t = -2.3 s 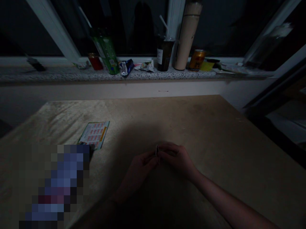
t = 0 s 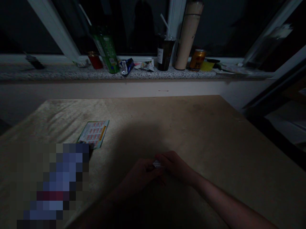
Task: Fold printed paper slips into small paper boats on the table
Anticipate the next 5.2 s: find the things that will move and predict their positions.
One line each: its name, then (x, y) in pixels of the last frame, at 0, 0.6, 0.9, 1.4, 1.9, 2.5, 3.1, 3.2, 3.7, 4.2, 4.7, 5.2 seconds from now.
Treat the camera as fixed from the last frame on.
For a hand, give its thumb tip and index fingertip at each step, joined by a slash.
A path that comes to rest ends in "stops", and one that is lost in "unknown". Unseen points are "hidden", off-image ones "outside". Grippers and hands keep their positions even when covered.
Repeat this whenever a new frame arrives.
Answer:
small printed paper boat: (157, 164) (157, 161) (157, 163) (159, 155) (160, 157) (158, 154) (157, 154) (158, 153) (155, 159) (155, 159) (156, 154) (156, 156)
left hand: (165, 169)/(165, 180) (164, 163)/(159, 179) (164, 165)/(159, 181) (161, 162)/(158, 176) (152, 157)/(155, 159) (152, 155)/(155, 162) (152, 155)/(154, 165) (152, 155)/(154, 164) (162, 162)/(159, 180) (161, 163)/(160, 169) (153, 156)/(156, 153) (155, 157)/(157, 155)
right hand: (155, 155)/(160, 171) (156, 153)/(162, 165) (155, 155)/(162, 166) (156, 153)/(159, 167) (154, 159)/(161, 172) (154, 159)/(164, 172) (155, 159)/(158, 173) (156, 156)/(160, 169) (159, 154)/(160, 167) (158, 156)/(159, 165) (157, 157)/(159, 163) (156, 159)/(156, 163)

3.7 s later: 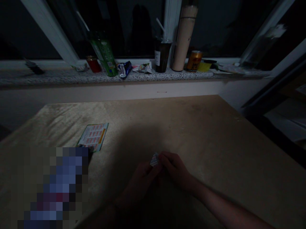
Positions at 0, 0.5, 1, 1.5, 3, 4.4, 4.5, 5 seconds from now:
small printed paper boat: (155, 160) (155, 161) (155, 155) (155, 157) (154, 162) (156, 158) (155, 157) (151, 154)
left hand: (161, 164)/(159, 182) (160, 164)/(159, 171) (153, 157)/(156, 154) (155, 159)/(157, 157) (152, 156)/(154, 156) (159, 164)/(147, 153) (158, 162)/(145, 153) (151, 153)/(139, 145)
right hand: (158, 156)/(160, 168) (157, 157)/(159, 166) (156, 159)/(159, 164) (156, 160)/(156, 165) (157, 158)/(155, 164) (161, 151)/(163, 158) stops

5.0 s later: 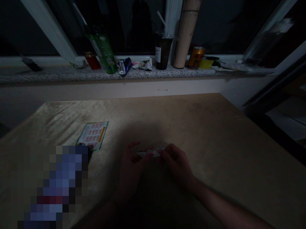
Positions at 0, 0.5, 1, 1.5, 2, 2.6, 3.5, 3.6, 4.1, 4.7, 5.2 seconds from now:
small printed paper boat: (151, 153) (153, 155) (155, 159) (157, 159) (155, 159) (152, 152) (157, 158) (157, 159) (158, 160) (158, 161) (161, 163)
left hand: (151, 152)/(139, 144) (153, 153)/(149, 147) (155, 158)/(158, 169) (153, 160)/(154, 164) (153, 162)/(154, 168) (150, 153)/(149, 173) (156, 158)/(154, 172) (157, 159)/(155, 171) (156, 161)/(156, 172) (155, 163)/(156, 172) (156, 166)/(158, 172)
right hand: (160, 151)/(163, 158) (156, 156)/(153, 163) (157, 157)/(155, 164) (157, 158)/(157, 172) (157, 160)/(156, 172) (161, 156)/(165, 157) (158, 156)/(157, 166) (157, 156)/(157, 166) (157, 159)/(155, 165) (158, 159)/(155, 164) (157, 160)/(159, 170)

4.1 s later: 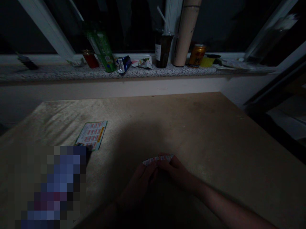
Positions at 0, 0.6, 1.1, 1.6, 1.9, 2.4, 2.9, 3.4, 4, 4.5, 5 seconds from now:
small printed paper boat: (158, 160) (158, 161) (161, 163) (160, 163) (160, 161) (161, 159) (158, 161) (156, 156) (154, 154) (153, 157) (152, 156)
left hand: (156, 162)/(156, 173) (155, 163)/(156, 172) (156, 166)/(158, 172) (150, 160)/(153, 166) (151, 157)/(152, 168) (156, 161)/(153, 175) (153, 156)/(155, 176) (148, 154)/(152, 174) (141, 148)/(156, 151) (143, 148)/(156, 152) (141, 148)/(155, 152)
right hand: (157, 160)/(155, 166) (157, 160)/(155, 165) (157, 161)/(159, 171) (156, 161)/(156, 171) (157, 160)/(156, 172) (162, 155)/(160, 170) (166, 149)/(169, 165) (168, 147)/(169, 160) (168, 147)/(164, 160) (163, 149)/(158, 157) (163, 149)/(159, 157)

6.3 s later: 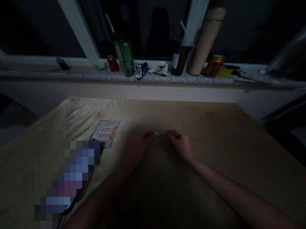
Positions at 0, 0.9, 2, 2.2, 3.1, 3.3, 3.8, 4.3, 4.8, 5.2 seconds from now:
printed paper slip: (105, 133) (105, 133) (105, 133) (105, 133) (107, 134) (110, 134) (119, 141) (114, 135) (117, 136) (121, 143)
left hand: (150, 136)/(154, 133) (149, 138)/(150, 130) (136, 167)/(139, 155) (130, 166)/(132, 153) (126, 163)/(111, 146) (127, 164)/(114, 147) (135, 170)/(129, 147) (134, 169)/(128, 148) (128, 163)/(117, 147) (126, 164)/(127, 151)
right hand: (166, 134)/(166, 135) (166, 136)/(165, 135) (147, 162)/(142, 158) (139, 158)/(133, 156) (115, 149)/(108, 140) (119, 149)/(113, 140) (132, 153)/(121, 150) (124, 148)/(118, 143) (128, 150)/(120, 147) (139, 155)/(128, 151)

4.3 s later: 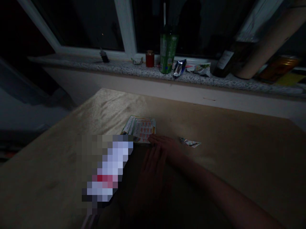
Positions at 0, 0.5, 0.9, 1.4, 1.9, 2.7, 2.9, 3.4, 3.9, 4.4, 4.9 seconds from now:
printed paper slip: (145, 131) (148, 133) (154, 142) (176, 167) (206, 194) (215, 187) (213, 185) (207, 178) stops
left hand: (169, 173)/(167, 150) (160, 164)/(150, 145) (159, 165)/(161, 151) (174, 185)/(185, 172) (178, 204)/(198, 184) (199, 201)/(207, 185) (195, 191)/(201, 165) outside/(216, 194) (209, 227)/(213, 192) outside/(212, 191) outside/(212, 191)
right hand: (155, 147)/(148, 140) (158, 149)/(150, 144) (169, 158)/(159, 151) (198, 191)/(185, 179) outside/(218, 214) (225, 201)/(224, 172) (219, 187)/(217, 166) (213, 177)/(211, 165) (212, 175)/(213, 166) (211, 175)/(213, 165) (220, 197)/(216, 175)

